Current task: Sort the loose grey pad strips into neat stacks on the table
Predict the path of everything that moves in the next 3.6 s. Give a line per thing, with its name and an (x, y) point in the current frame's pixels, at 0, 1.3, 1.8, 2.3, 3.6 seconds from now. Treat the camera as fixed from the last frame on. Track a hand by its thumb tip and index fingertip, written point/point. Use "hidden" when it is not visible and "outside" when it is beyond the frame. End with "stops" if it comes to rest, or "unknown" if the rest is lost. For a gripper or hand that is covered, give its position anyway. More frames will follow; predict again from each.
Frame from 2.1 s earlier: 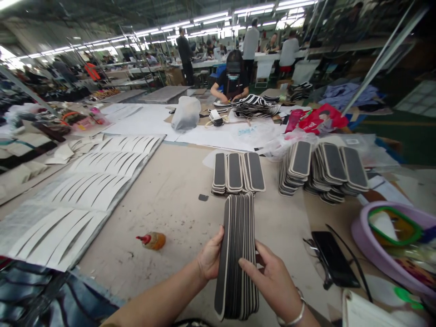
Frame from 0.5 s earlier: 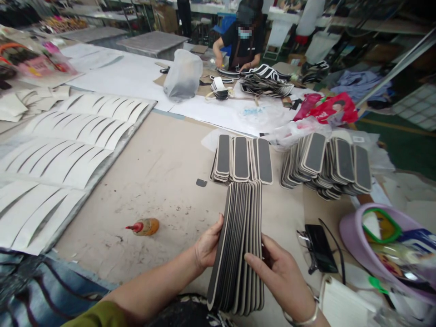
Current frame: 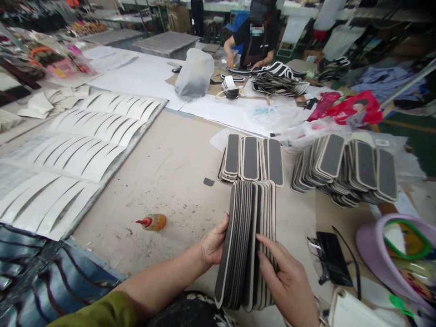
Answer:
bunch of grey pad strips: (247, 243) (251, 241) (253, 237) (254, 235) (247, 228)
right hand: (263, 256)/(256, 236) (251, 252)/(258, 239) (258, 251)/(250, 237) (246, 256)/(251, 239) (249, 248)/(260, 215)

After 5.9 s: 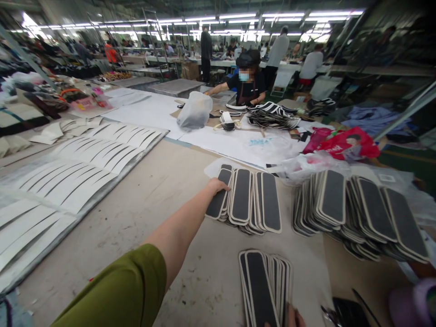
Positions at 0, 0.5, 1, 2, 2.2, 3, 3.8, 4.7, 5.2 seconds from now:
bunch of grey pad strips: (219, 193) (215, 196) (206, 205) (204, 300) (210, 323) outside outside outside outside
left hand: (231, 190)/(222, 185) (226, 192)/(221, 189) (207, 204)/(209, 196) (189, 276)/(204, 270) (195, 285)/(210, 283) (192, 323)/outside (192, 313)/(213, 325) (199, 304)/(222, 308) (199, 300)/(223, 307)

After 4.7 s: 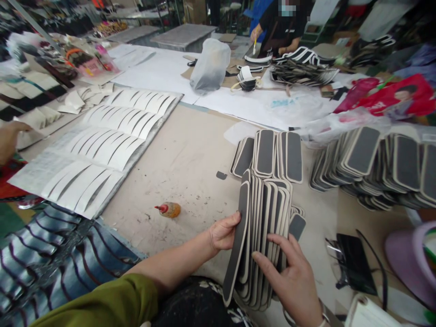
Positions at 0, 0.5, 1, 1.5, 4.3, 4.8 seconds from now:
bunch of grey pad strips: (258, 241) (258, 240) (259, 238) (258, 235) (313, 248) (313, 248)
bunch of grey pad strips: (243, 156) (243, 156) (243, 156) (243, 156) (244, 156) (225, 173)
left hand: (241, 215)/(256, 221) (240, 214)/(257, 221) (241, 213)/(258, 221) (241, 212)/(257, 218) (247, 160)/(243, 158) (224, 179)/(226, 173)
right hand: (258, 253)/(267, 240) (258, 251)/(267, 238) (258, 250)/(267, 235) (259, 247)/(267, 228) unknown

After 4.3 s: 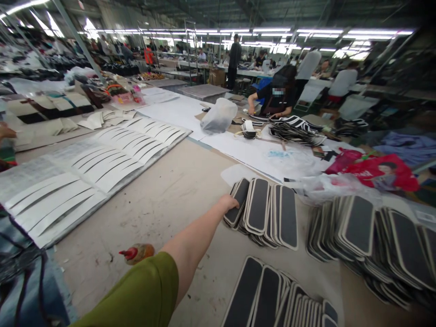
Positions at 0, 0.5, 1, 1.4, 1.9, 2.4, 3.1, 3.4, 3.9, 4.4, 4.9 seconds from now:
bunch of grey pad strips: (237, 202) (214, 222) (212, 298) (219, 324) outside (237, 324) outside outside outside outside outside
left hand: (240, 208)/(236, 204) (210, 230)/(214, 220) (198, 303)/(215, 283) (199, 318)/(218, 300) (213, 323)/(228, 298) outside/(231, 308) outside/(230, 315) outside/(230, 318) outside/(243, 326) outside outside

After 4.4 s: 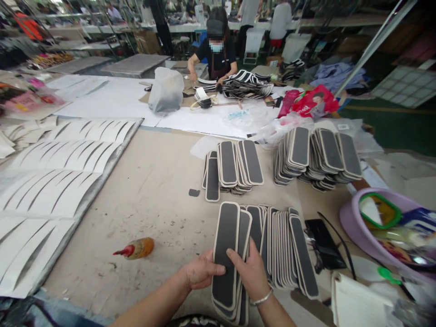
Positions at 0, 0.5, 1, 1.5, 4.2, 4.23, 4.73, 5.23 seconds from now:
bunch of grey pad strips: (230, 258) (233, 256) (240, 246) (253, 249) (309, 260) stops
bunch of grey pad strips: (208, 165) (208, 165) (208, 165) (208, 165) (195, 198) (196, 204) (208, 238) (208, 263)
left hand: (226, 276)/(236, 253) (238, 279)/(241, 247) (216, 216)/(215, 212) (212, 198)/(209, 204) (192, 205)/(196, 199) (191, 211)/(197, 205) (197, 250)/(208, 241) (193, 273)/(206, 262)
right hand: (231, 249)/(237, 231) (234, 244)/(243, 226) (244, 241)/(244, 230) (261, 229)/(246, 228) unknown

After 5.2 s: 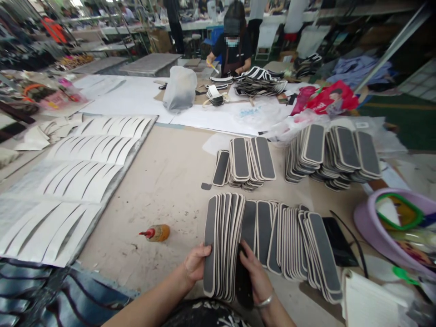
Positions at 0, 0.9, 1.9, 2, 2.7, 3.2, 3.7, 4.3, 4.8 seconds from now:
bunch of grey pad strips: (224, 245) (234, 246) (236, 239) (236, 239) (239, 229) (239, 221) stops
left hand: (212, 252)/(222, 244) (222, 252)/(234, 240) (221, 248)/(234, 241) (220, 248)/(233, 241) (220, 245)/(234, 236) (219, 240)/(230, 234) (215, 244)/(225, 237) (215, 244)/(231, 232) (218, 243)/(234, 232)
right hand: (243, 252)/(241, 241) (245, 244)/(242, 231) (244, 246)/(242, 233) (244, 246)/(242, 232) (251, 241)/(267, 216) (252, 241)/(246, 235) (252, 249)/(239, 242) (252, 252)/(243, 244) (241, 258)/(241, 250)

